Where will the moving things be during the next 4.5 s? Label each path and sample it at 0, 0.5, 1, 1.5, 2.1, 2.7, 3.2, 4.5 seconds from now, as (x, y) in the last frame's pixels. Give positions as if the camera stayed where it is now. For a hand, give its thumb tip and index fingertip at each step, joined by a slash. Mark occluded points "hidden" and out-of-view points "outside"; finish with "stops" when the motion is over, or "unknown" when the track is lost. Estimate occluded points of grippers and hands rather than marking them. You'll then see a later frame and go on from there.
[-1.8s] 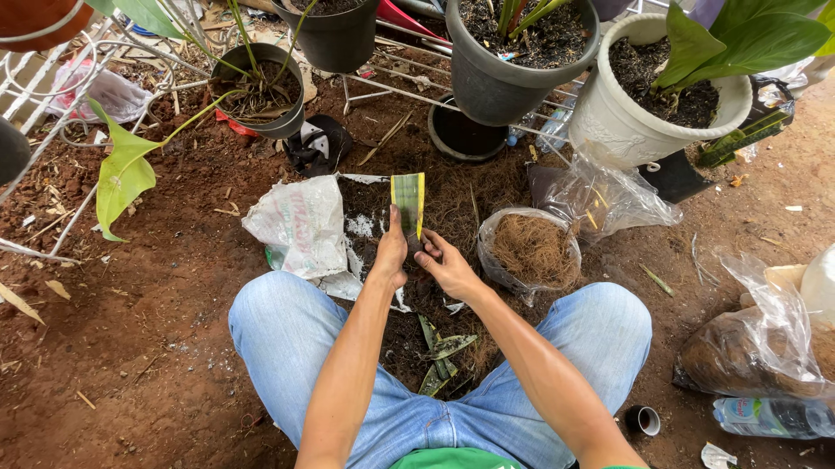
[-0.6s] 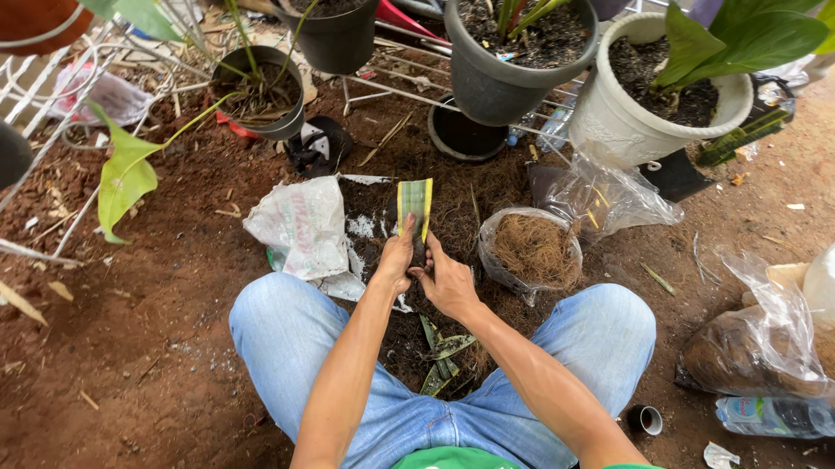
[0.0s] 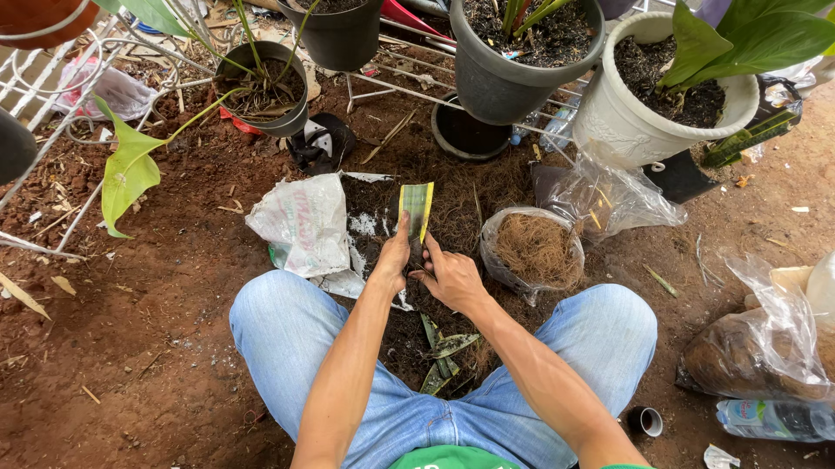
yellow-edged snake plant leaf cutting: (415, 214) (401, 203) (429, 206) (439, 212) (445, 216) (438, 214) (438, 214) (397, 203)
left hand: (404, 214)/(424, 237) (399, 206)/(418, 229) (428, 216)/(435, 240) (435, 220)/(440, 247) (443, 228)/(445, 246) (439, 230)/(442, 244) (439, 229)/(444, 243) (414, 219)/(424, 219)
right hand: (416, 276)/(427, 231) (415, 268)/(419, 226) (427, 229)/(413, 230) (428, 232)/(418, 230) (431, 231)/(426, 240) (427, 233)/(421, 234) (428, 231)/(422, 230) (420, 237)/(417, 226)

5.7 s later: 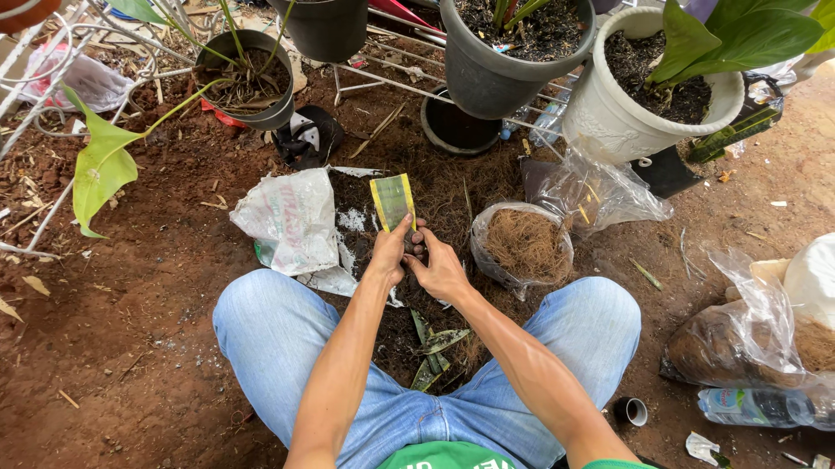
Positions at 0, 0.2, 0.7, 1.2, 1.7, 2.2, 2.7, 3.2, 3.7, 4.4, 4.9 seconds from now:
yellow-edged snake plant leaf cutting: (394, 206) (394, 209) (394, 210) (390, 209) (393, 208) (392, 208) (392, 210) (391, 205) (393, 204) (392, 203) (374, 204)
left hand: (410, 215)/(423, 224) (409, 217)/(421, 226) (409, 218)/(420, 227) (408, 214)/(419, 222) (410, 217)/(425, 220) (407, 216)/(423, 218) (407, 218)/(421, 220) (407, 215)/(420, 215) (411, 214)/(421, 213) (406, 213)/(422, 214) (390, 209)/(403, 217)
right hand: (408, 261)/(416, 239) (401, 264)/(410, 239) (400, 261)/(411, 236) (399, 255)/(406, 234) (401, 253)/(407, 228) (396, 259)/(403, 228) (396, 266)/(407, 243) (402, 253)/(408, 226) (404, 242)/(406, 223) (400, 244)/(405, 222) (411, 229)/(414, 216)

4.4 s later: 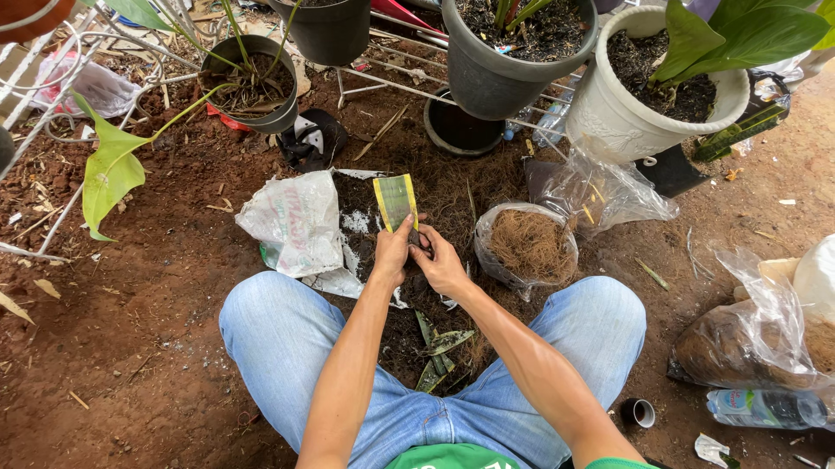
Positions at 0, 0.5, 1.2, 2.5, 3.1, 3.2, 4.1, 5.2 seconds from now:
yellow-edged snake plant leaf cutting: (395, 205) (378, 205) (344, 243) (351, 250) (367, 242) (372, 237) (395, 241) (396, 171)
clump of dark soil: hidden hidden hidden hidden (434, 275) (439, 269) (422, 267) (443, 205)
left hand: (410, 214)/(425, 215) (394, 211)/(406, 218) (343, 246)/(358, 247) (347, 258)/(359, 260) (370, 253)/(377, 253) (371, 247)/(380, 247) (398, 245)/(404, 243) (387, 194)/(411, 189)
right hand: (404, 245)/(409, 224) (415, 231)/(417, 218) (394, 259)/(398, 245) (404, 291)/(385, 263) (416, 276)/(429, 266) (421, 263)/(431, 255) (402, 259)/(407, 245) (452, 196)/(446, 196)

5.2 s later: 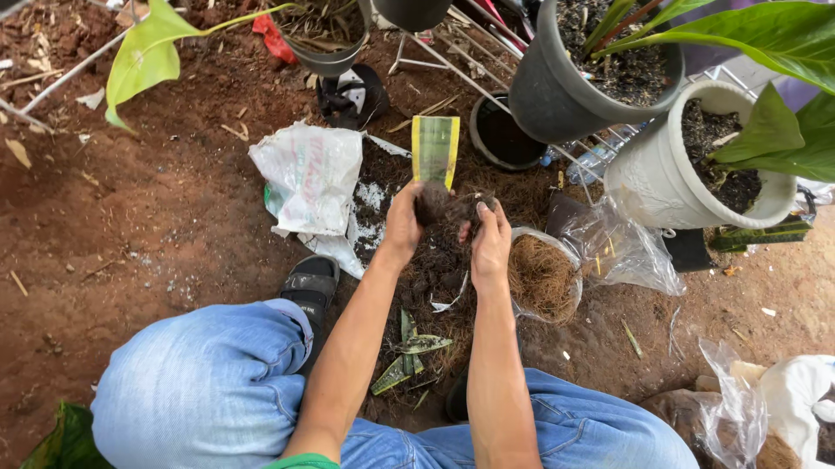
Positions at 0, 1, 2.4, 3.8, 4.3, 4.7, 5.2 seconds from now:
yellow-edged snake plant leaf cutting: (434, 159) (421, 172) (430, 163) (458, 166) (462, 168) (462, 167) (442, 164)
clump of dark soil: (470, 210) (440, 219) (443, 223) (467, 215) (470, 221) (466, 220) (449, 224)
left hand: (418, 179)/(442, 182) (403, 196)/(414, 189) (422, 204)/(430, 177) (437, 204)/(444, 176) (449, 209)/(448, 180) (439, 206)/(446, 180) (424, 201)/(432, 181)
right hand: (482, 204)/(475, 202) (424, 233)/(430, 210) (429, 222)/(430, 210) (446, 211)/(462, 193) (456, 208)/(463, 206) (448, 209)/(461, 205) (437, 216)/(439, 209)

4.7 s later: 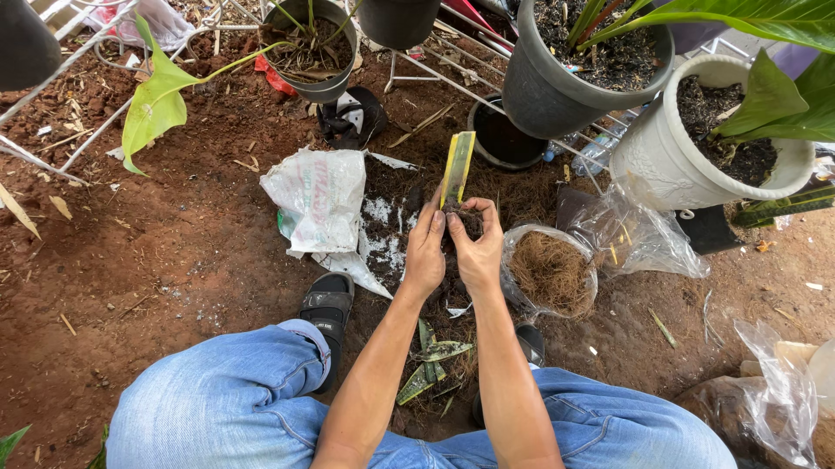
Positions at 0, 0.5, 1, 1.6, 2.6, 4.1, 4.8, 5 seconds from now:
yellow-edged snake plant leaf cutting: (457, 172) (439, 172) (433, 176) (443, 175) (449, 177) (461, 178) (452, 176) (447, 177)
clump of dark soil: (467, 223) (452, 229) (448, 232) (453, 228) (456, 224) (453, 226) (447, 225) (442, 225)
left hand: (439, 213)/(444, 187) (425, 209)/(432, 189) (418, 215)/(425, 196) (428, 212)/(433, 192) (427, 212)/(437, 201) (428, 211)/(445, 207) (423, 213)/(435, 202) (418, 215)/(431, 204)
right hand: (448, 214)/(461, 208) (438, 222)/(440, 215) (430, 228)/(434, 227) (439, 220)/(446, 212) (443, 221)/(463, 197) (441, 219)/(454, 204) (431, 226)/(451, 200) (428, 227)/(446, 201)

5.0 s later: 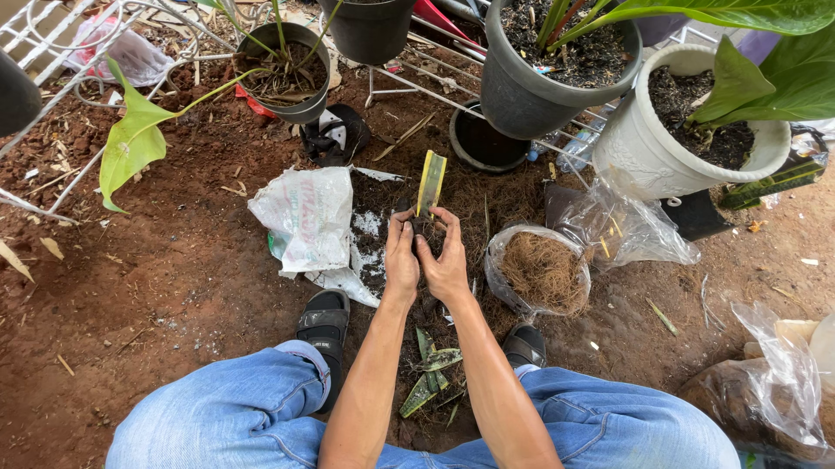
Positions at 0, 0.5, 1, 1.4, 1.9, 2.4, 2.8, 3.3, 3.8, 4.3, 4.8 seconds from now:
yellow-edged snake plant leaf cutting: (431, 186) (416, 186) (417, 186) (416, 187) (413, 191) (432, 199) (438, 204) (391, 219) (390, 218) (398, 215) (414, 214)
clump of dark soil: (431, 234) (426, 237) (428, 237) (429, 238) (435, 235) (436, 241) (439, 241) (422, 243) (419, 251) stops
left hand: (406, 226)/(418, 214) (407, 222)/(404, 215) (411, 224)/(406, 215) (409, 222)/(405, 215) (405, 222)/(401, 215) (404, 223)/(408, 224) (413, 225)/(420, 233) (382, 232)/(399, 225) (372, 225)/(397, 218) (373, 229)/(402, 225) (387, 229)/(405, 231)
right hand: (416, 238)/(431, 210) (418, 237)/(420, 224) (417, 237)/(423, 220) (423, 232)/(428, 229) (443, 222)/(440, 219) (442, 223)/(435, 221) (426, 229)/(433, 219) (408, 244)/(408, 235) (405, 256)/(406, 243) stops

